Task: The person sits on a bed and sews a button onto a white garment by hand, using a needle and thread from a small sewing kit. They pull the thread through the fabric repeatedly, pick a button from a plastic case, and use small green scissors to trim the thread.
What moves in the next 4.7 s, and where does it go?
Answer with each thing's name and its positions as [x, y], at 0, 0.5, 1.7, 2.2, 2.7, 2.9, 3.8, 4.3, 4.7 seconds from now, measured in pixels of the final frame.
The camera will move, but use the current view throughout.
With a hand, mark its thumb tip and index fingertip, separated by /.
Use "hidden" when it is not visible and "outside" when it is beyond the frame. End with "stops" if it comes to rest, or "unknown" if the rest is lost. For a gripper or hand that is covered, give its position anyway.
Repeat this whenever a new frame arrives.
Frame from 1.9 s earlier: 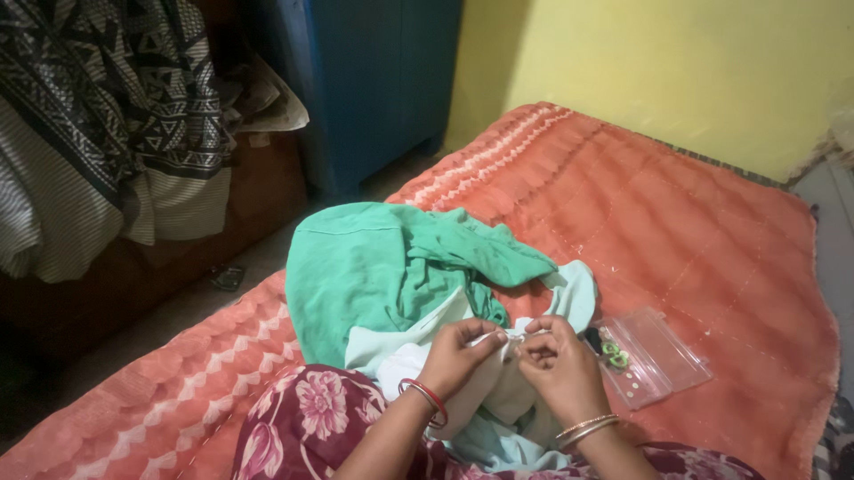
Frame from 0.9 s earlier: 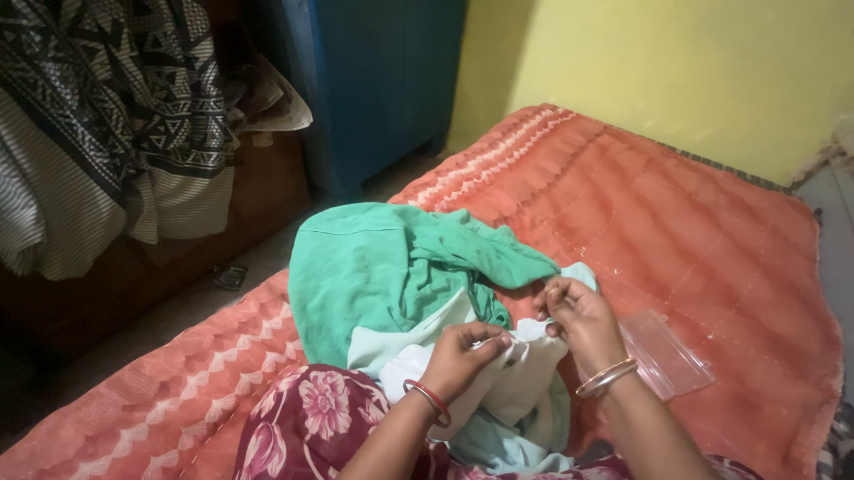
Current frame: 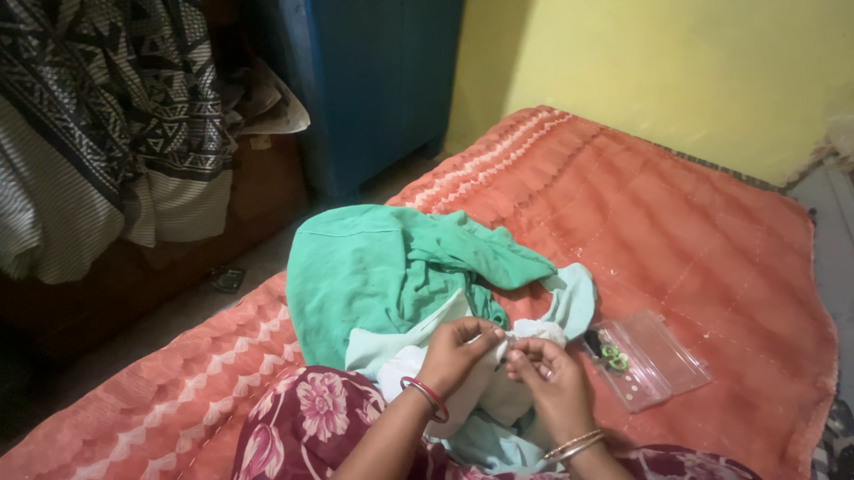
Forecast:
sewing needle with thread: [510, 347] [511, 343] [528, 316] [513, 329] [511, 328] [510, 329] [509, 337] [510, 350] [528, 326]
left hand: [497, 334]/[500, 338] [501, 335]/[502, 337] [501, 342]/[503, 340] [500, 333]/[502, 335] [500, 333]/[502, 336] [500, 334]/[503, 335] [496, 335]/[499, 337] [493, 333]/[497, 334] [508, 349]/[504, 341]
right hand: [516, 355]/[512, 347] [514, 354]/[512, 348] [531, 312]/[526, 313] [522, 333]/[517, 323] [532, 339]/[516, 324] [530, 342]/[517, 328] [519, 349]/[520, 338] [520, 355]/[519, 348] [538, 320]/[542, 317]

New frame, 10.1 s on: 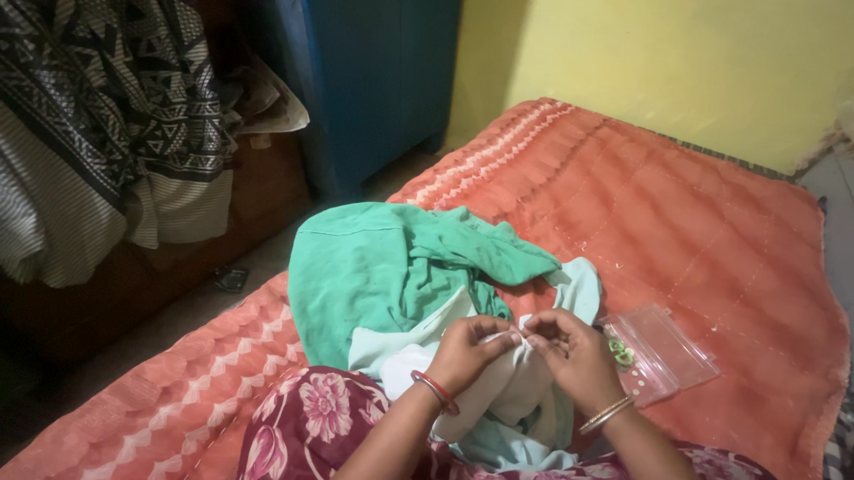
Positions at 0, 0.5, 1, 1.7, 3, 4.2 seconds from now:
white garment: [486, 379] [486, 379] [493, 382] [526, 350] [521, 343] [521, 343]
small green scissors: [619, 349] [619, 349] [619, 349] [619, 349] [610, 333] [472, 353]
sewing needle with thread: [524, 332] [520, 333] [532, 340] [524, 309] [507, 285] [458, 302]
left hand: [514, 338]/[516, 336] [510, 337]/[509, 332] [514, 343]/[509, 342] [529, 308]/[525, 306] [508, 283]/[499, 282] [456, 302]/[458, 303]
right hand: [529, 338]/[527, 321] [533, 338]/[529, 332] [546, 328]/[551, 324] [608, 320]/[605, 312] [603, 344]/[597, 319] [491, 344]/[466, 347]

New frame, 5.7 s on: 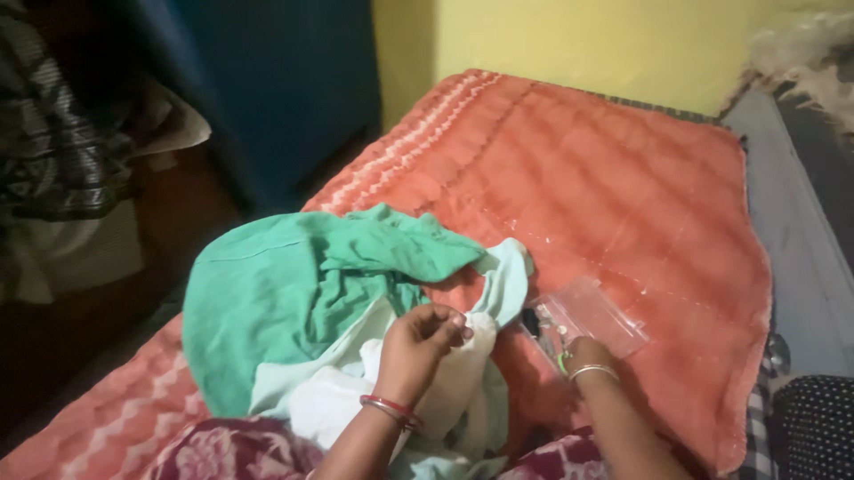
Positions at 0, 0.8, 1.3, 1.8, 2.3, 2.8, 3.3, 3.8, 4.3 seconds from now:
white garment: [430, 387] [430, 387] [430, 387] [430, 387] [430, 387] [408, 406] [391, 376] [403, 361] [416, 338]
sewing needle with thread: [462, 324] [483, 336] [489, 329] [495, 326] [533, 314] hidden hidden hidden hidden
left hand: [455, 321]/[460, 321] [481, 336]/[481, 339] [483, 330]/[473, 325] [487, 325]/[488, 326] [409, 316]/[403, 304] [424, 386]/[422, 385] [400, 338]/[394, 331] [400, 352]/[411, 345] [455, 354]/[453, 364]
right hand: [566, 352]/[570, 353] [492, 345]/[484, 327] [501, 336]/[498, 331] [503, 335]/[502, 330] [534, 317]/[532, 311] [482, 354]/[478, 345] [420, 233]/[416, 221] [457, 335]/[454, 326] [468, 355]/[464, 344]

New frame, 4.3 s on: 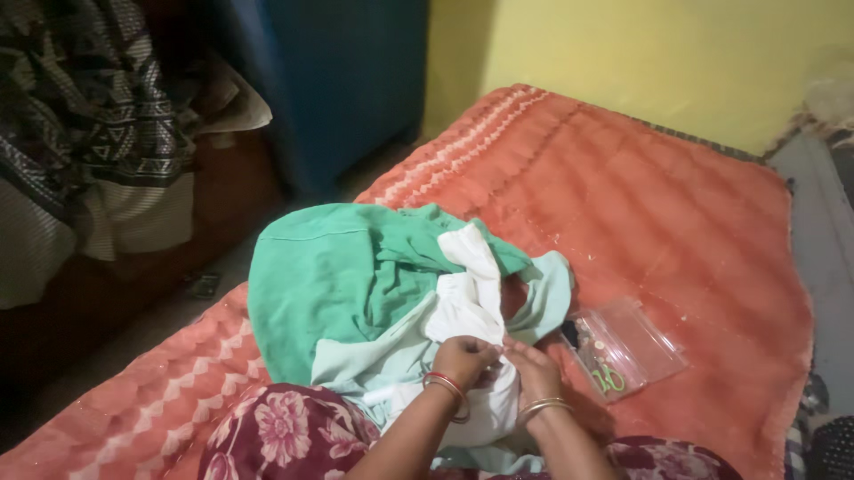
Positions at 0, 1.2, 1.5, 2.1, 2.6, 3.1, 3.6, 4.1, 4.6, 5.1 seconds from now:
white garment: [472, 324] [477, 327] [478, 326] [469, 329] [472, 330] [480, 323] [463, 238] [437, 282] [439, 289] [439, 289]
pale mint garment: [387, 371] [387, 371] [387, 371] [387, 371] [387, 371] [387, 371] [387, 371] [387, 371] [466, 395] [492, 375]
left hand: [498, 347]/[494, 356] [487, 337]/[489, 343] [489, 332]/[491, 337] [484, 347]/[486, 345] [494, 356]/[494, 342] [502, 347]/[490, 334] [455, 200]/[468, 183] [463, 329]/[460, 325] [459, 370]/[462, 358] [504, 376]/[503, 350]
right hand: [507, 351]/[503, 340] [512, 343]/[517, 317] [521, 342]/[516, 320] [512, 343]/[506, 319] [509, 344]/[512, 315] [512, 328]/[514, 304] [596, 338]/[604, 333] [613, 357]/[602, 347] [608, 342]/[607, 333] [666, 341]/[666, 332]

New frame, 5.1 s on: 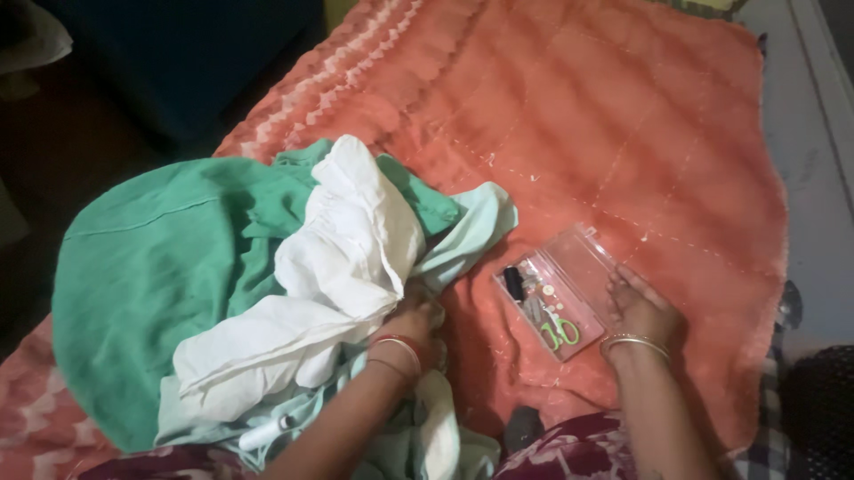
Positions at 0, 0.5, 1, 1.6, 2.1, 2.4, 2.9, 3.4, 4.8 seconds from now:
pale mint garment: [407, 380] [376, 362] [378, 373] [348, 394] stops
white thread spool: [264, 433] [264, 433] [264, 433] [264, 433] [359, 382] [401, 359] [398, 388] hidden hidden
left hand: [434, 354]/[433, 319] [430, 410]/[476, 372] [417, 445]/[452, 429] [308, 396]/[301, 385] [315, 364]/[294, 347] [409, 351]/[404, 337] [379, 365]/[377, 351] [386, 370]/[383, 359] [333, 346]/[334, 346]
right hand: [620, 280]/[619, 267] [655, 282]/[658, 269] [629, 273]/[633, 258] [611, 283]/[602, 268] [502, 341]/[500, 326] [479, 373]/[476, 345] [443, 366]/[438, 354] [399, 366]/[395, 361] [386, 383]/[393, 360]

